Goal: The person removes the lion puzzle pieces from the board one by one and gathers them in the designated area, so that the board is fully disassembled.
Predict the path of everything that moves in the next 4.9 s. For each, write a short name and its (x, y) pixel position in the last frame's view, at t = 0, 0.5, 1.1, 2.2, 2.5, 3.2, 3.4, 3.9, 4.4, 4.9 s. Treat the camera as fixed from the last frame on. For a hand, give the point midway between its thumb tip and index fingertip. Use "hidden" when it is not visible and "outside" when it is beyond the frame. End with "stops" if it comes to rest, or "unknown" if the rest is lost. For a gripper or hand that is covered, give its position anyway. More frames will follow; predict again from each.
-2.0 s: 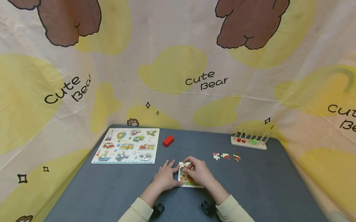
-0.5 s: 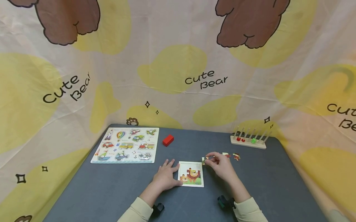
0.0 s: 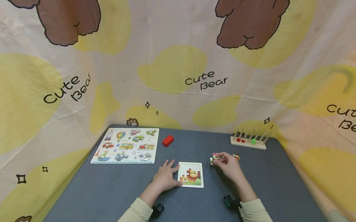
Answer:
right hand: (213, 160) (217, 163) (217, 162) (202, 161) (199, 164) (190, 169) (188, 171) (186, 175) stops

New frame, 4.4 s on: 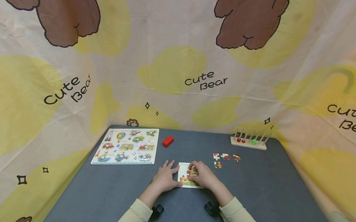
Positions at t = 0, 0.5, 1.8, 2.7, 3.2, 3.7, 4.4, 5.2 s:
jigsaw piece with lion face and mane: (191, 173) (192, 172) (205, 165) (222, 160) (226, 162) (227, 164) stops
right hand: (186, 175) (186, 174) (202, 161) (218, 158) (224, 159) (226, 162) (226, 159) (214, 160)

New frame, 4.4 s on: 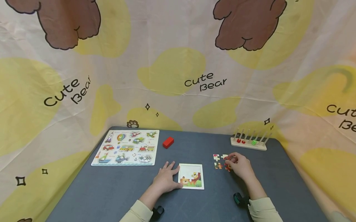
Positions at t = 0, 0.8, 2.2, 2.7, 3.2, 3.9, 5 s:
jigsaw piece with cream and red mane pattern: (197, 176) (197, 176) (197, 176) (197, 176) (197, 173) (209, 164) (232, 161)
right hand: (226, 160) (214, 160) (196, 178) (197, 177) (197, 174) (208, 164) (232, 159)

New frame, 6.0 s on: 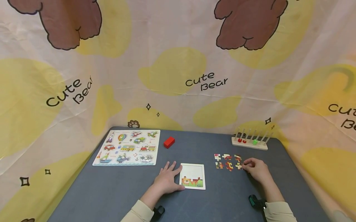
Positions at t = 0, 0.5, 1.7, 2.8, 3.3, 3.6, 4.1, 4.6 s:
right hand: (242, 165) (241, 162) (215, 166) (196, 172) (184, 178) (180, 182) stops

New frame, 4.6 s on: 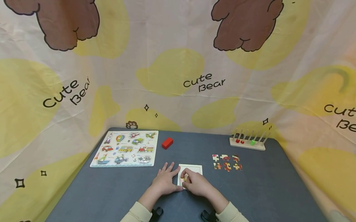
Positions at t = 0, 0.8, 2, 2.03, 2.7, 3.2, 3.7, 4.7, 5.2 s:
jigsaw piece with yellow lion cub: (184, 180) (184, 180) (211, 171) (212, 171) (219, 175) stops
right hand: (179, 182) (180, 179) (208, 168) (209, 168) (216, 171) (217, 171) (213, 166) (198, 170) (191, 174)

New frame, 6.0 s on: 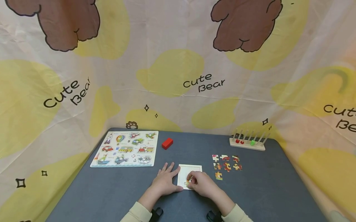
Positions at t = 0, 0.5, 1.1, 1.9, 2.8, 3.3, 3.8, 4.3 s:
jigsaw piece with lion paws and grass: (189, 183) (189, 183) (190, 182) (207, 170) (225, 170) (228, 174) stops
right hand: (185, 185) (186, 185) (187, 184) (206, 168) (224, 168) (228, 173) (228, 175) (226, 172)

